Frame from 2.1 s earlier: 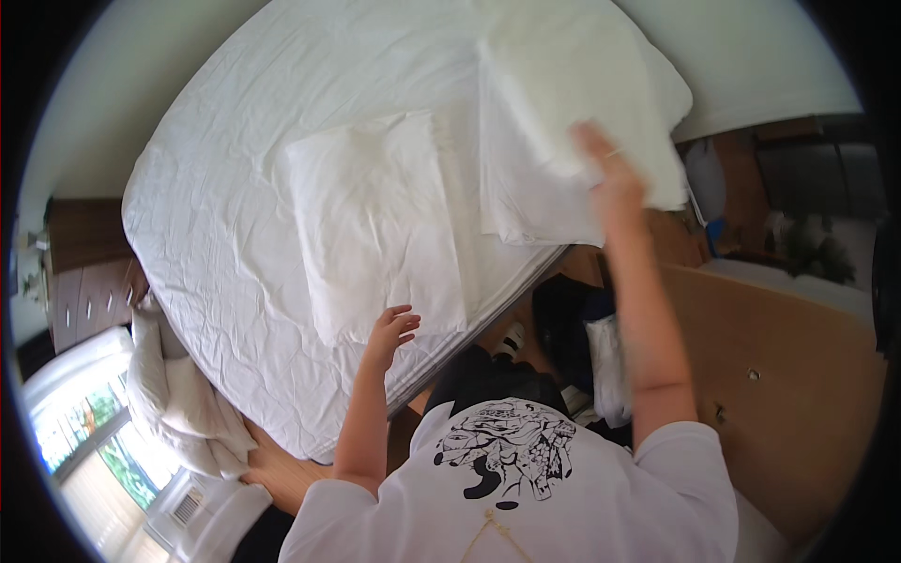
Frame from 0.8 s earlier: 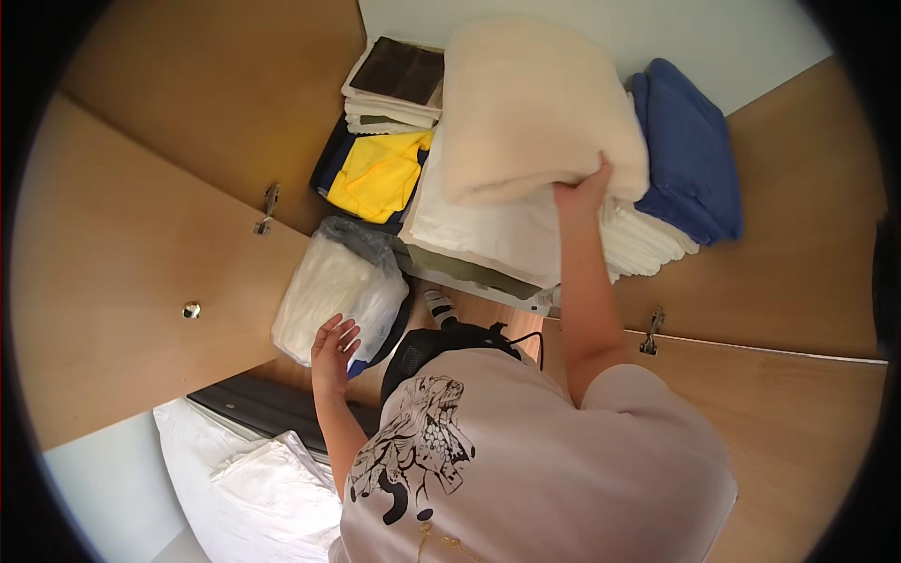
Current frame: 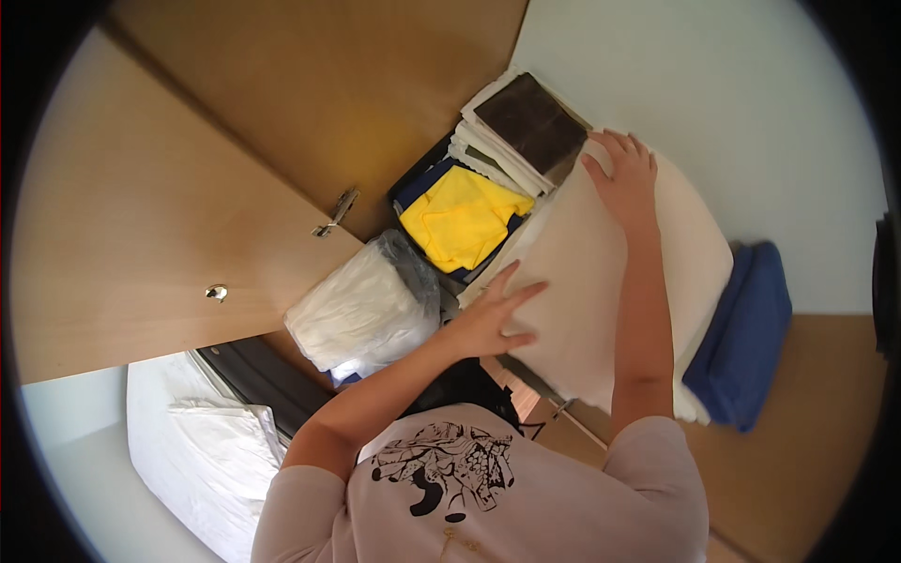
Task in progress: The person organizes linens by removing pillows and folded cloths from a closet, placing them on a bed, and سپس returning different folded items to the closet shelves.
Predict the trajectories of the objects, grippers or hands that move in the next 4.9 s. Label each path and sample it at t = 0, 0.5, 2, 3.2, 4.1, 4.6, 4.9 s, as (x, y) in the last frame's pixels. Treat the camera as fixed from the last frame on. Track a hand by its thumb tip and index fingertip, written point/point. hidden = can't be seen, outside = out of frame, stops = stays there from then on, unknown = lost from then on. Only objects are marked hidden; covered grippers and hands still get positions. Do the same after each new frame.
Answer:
cream fleece blanket: (612, 274) (619, 291) stops
dark brown folded cloth: (531, 124) (520, 110) (459, 166) (424, 239) stops
stack of folded beige cloths: (500, 152) (500, 152) (419, 163) (395, 216) stops
cream bobble-textured cloth: hidden hidden hidden (495, 151) (472, 144) stops
left hand: (525, 337)/(537, 286) (579, 314)/(594, 256) (434, 178)/(461, 164) (510, 221)/(499, 213) (506, 223)/(498, 212) (505, 224)/(496, 213) (511, 200)/(503, 190)
right hand: (590, 169)/(596, 150) (532, 144)/(537, 115) (475, 222)/(464, 173) (517, 145)/(511, 115) (512, 138)/(509, 119) (508, 131)/(512, 124) (505, 146)/(510, 130)

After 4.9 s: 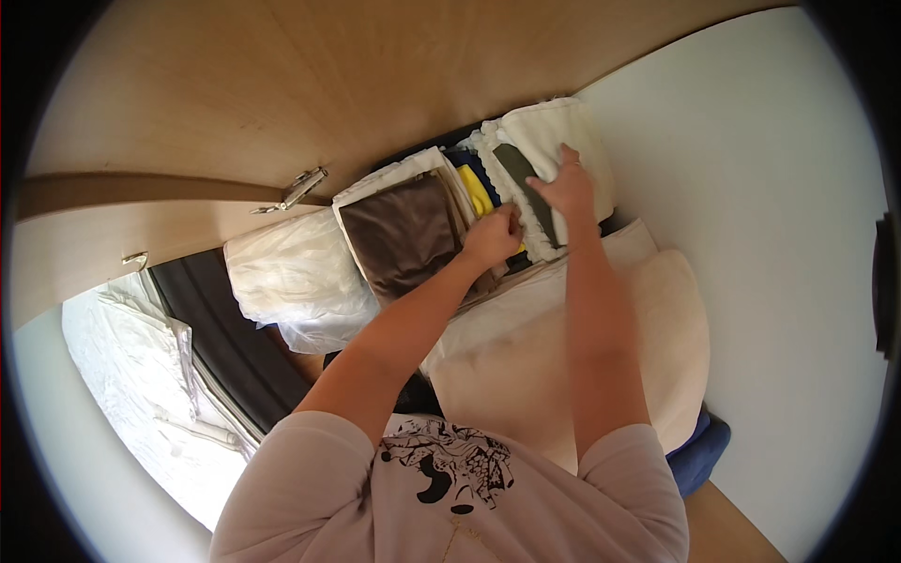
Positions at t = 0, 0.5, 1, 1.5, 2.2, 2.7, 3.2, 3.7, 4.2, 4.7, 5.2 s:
dark brown folded cloth: (403, 232) (403, 232) (403, 232) (403, 232) (426, 216) (511, 187) (213, 384) (206, 346) (197, 380) (190, 390) (190, 399)
tan folded cloths: hidden hidden hidden hidden hidden (433, 224) (219, 436) (211, 479) (248, 477) (205, 480) (209, 476)
olive green fringed cloth: (527, 190) (547, 180) (444, 257) (221, 366) (216, 415) (220, 434) (152, 373) (206, 437) (229, 459) (244, 485) (244, 485)
folded off-white cloths: (563, 152) (598, 142) (634, 165) (606, 308) (632, 425) stops
left hand: (519, 238)/(516, 219) (549, 189)/(539, 190) (360, 260)/(398, 240) (196, 393)/(200, 364) (199, 432)/(199, 405) (209, 434)/(178, 409) (202, 447)/(210, 422) (214, 502)/(213, 486) (244, 493)/(256, 493) (209, 503)/(211, 498) (183, 467)/(186, 441)
right hand: (546, 170)/(562, 154) (620, 156)/(626, 136) (675, 181)/(676, 165) (668, 359)/(670, 323) (389, 258)/(397, 235) (458, 268)/(463, 223) (216, 449)/(211, 424) (177, 405)/(179, 368) (171, 426)/(175, 402) (164, 437)/(167, 413) (201, 467)/(199, 445)

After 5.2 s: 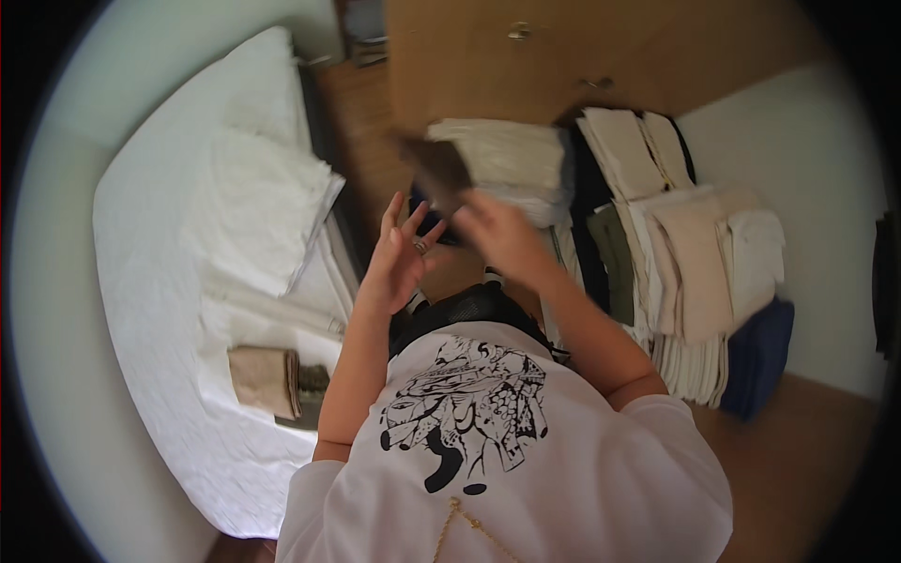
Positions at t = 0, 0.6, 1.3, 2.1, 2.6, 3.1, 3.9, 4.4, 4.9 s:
dark brown folded cloth: (439, 172) (470, 200) (494, 199) (491, 186) (486, 197) (487, 208) (652, 170) (785, 337) (768, 311)
stack of folded beige cloths: (619, 152) (631, 151) (629, 156) (672, 134) (648, 141) (627, 155) stops
left hand: (398, 226)/(415, 204) (473, 207)/(462, 190) (505, 204)/(489, 188) (506, 189)/(490, 174) (500, 196)/(483, 176) (501, 205)/(483, 189) (635, 153)/(629, 133) (677, 206)/(686, 197) (728, 251)/(745, 251)
right hand: (466, 217)/(467, 197) (609, 155)/(618, 146) (623, 158)/(617, 148) (702, 139)/(690, 113) (670, 140)/(661, 124) (618, 152)/(615, 155) (700, 161)/(687, 154) (813, 321)/(813, 327) (797, 311)/(797, 313)

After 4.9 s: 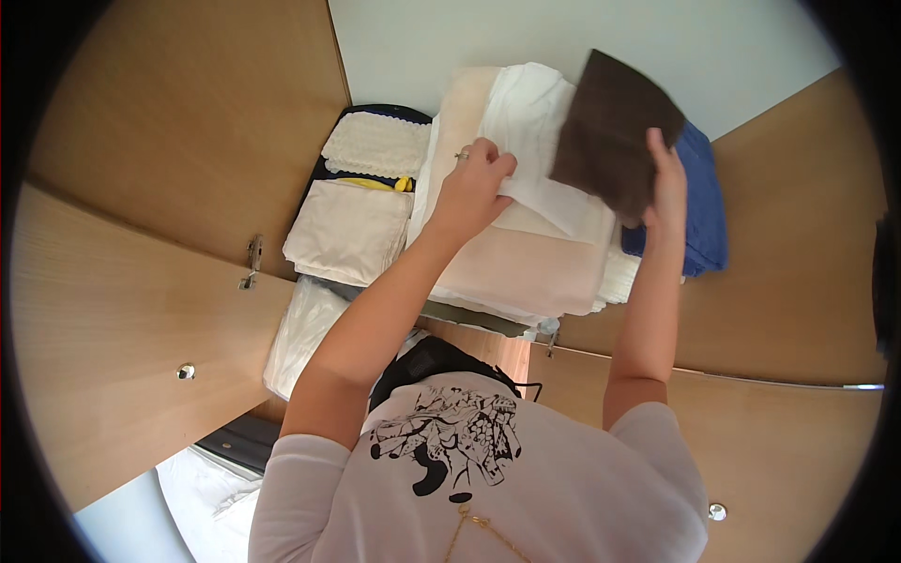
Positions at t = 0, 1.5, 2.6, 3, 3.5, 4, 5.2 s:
dark brown folded cloth: (617, 135) (542, 96) stops
folded off-white cloths: (535, 144) (437, 127) stops
stack of folded beige cloths: (349, 232) (349, 232) (349, 232) (349, 232) (349, 232) (349, 232) (331, 220)
cream bobble-textured cloth: (377, 145) (369, 138) (370, 104) (372, 92) (368, 95) (366, 88) (353, 148)
navy ribbed folded cloth: hidden (363, 185) (381, 149) (370, 119) (375, 144) (326, 237) (316, 422)
left hand: (495, 200)/(508, 175) (326, 294)/(321, 289) (393, 159)/(372, 185) (410, 137)/(384, 127) (401, 148)/(375, 155) (315, 260)/(309, 250) (317, 447)/(313, 440)
right hand: (649, 134)/(650, 119) (379, 106)/(377, 107) (387, 89)/(375, 95) (385, 81)/(373, 83) (389, 77)/(375, 79) (386, 71)/(367, 70) (353, 234)/(336, 223)

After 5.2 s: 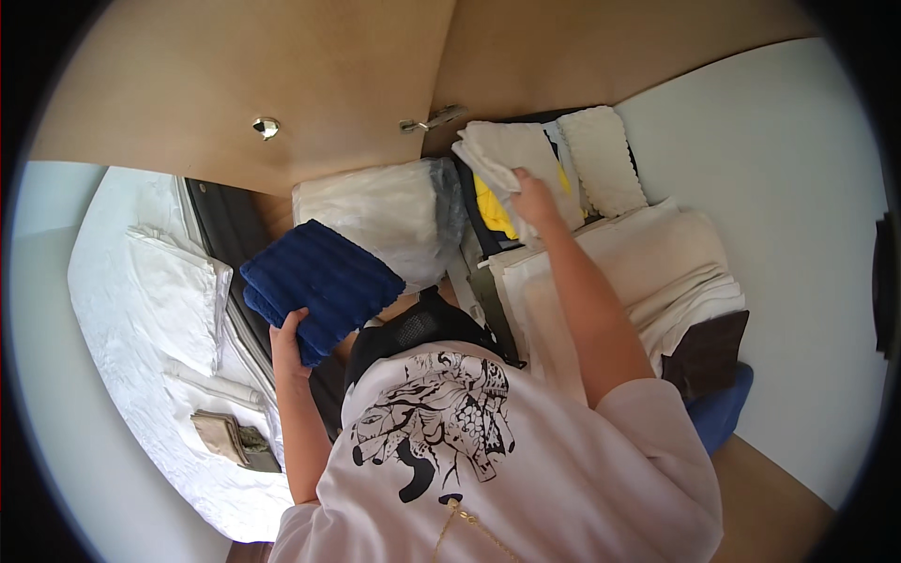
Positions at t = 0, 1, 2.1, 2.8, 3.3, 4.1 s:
stack of folded beige cloths: (518, 169) (652, 142) (609, 154) stops
navy ribbed folded cloth: (321, 286) (345, 278) (345, 285) (354, 296) (348, 293) (354, 306)
yellow-topped bundle of cloths: (496, 207) (496, 207) (527, 177) (524, 199) (525, 158) (523, 156)
left hand: (303, 310)/(301, 294) (325, 300)/(321, 288) (328, 307)/(322, 299) (338, 315)/(333, 307) (332, 315)/(325, 306) (336, 328)/(330, 318)
right hand: (514, 196)/(513, 171) (643, 167)/(638, 139) (524, 201)/(522, 173) (495, 224)/(482, 209) (533, 189)/(531, 151) (530, 187)/(534, 157)

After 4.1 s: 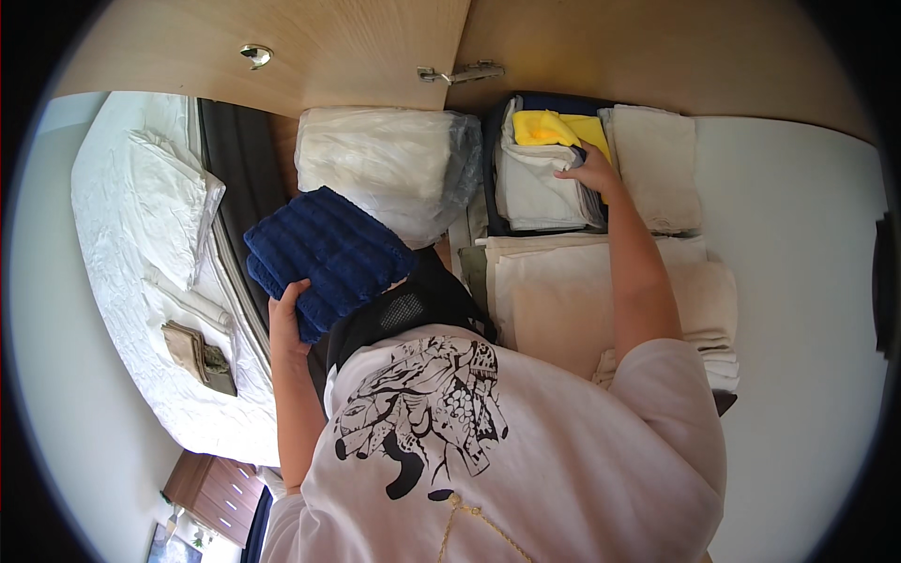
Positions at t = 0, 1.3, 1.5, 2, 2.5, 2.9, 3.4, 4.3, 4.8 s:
stack of folded beige cloths: (655, 169) (666, 176) (671, 187) stops
navy ribbed folded cloth: (328, 259) (326, 241) (332, 240) (332, 237) (331, 237) (337, 238) (332, 239) (325, 243) (319, 259)
yellow-topped bundle of cloths: (560, 137) (725, 183) (728, 190) stops
folded white pillowcases: hidden (545, 168) (545, 168) (519, 137) (545, 169) (540, 166) (535, 150) (529, 143) (538, 163)
left hand: (303, 281)/(301, 266) (301, 259)/(303, 243) (307, 257)/(309, 243) (302, 258)/(307, 248) (303, 260)/(304, 244) (305, 258)/(309, 244) (300, 258)/(307, 248) (293, 267)/(303, 261) (288, 280)/(296, 270)
right hand: (556, 175)/(571, 142) (712, 205)/(733, 194) (570, 198)/(577, 187) (503, 175)/(514, 161) (553, 201)/(589, 206) (563, 197)/(572, 196) (531, 182)/(537, 175) (501, 179)/(513, 167) (555, 184)/(562, 194)

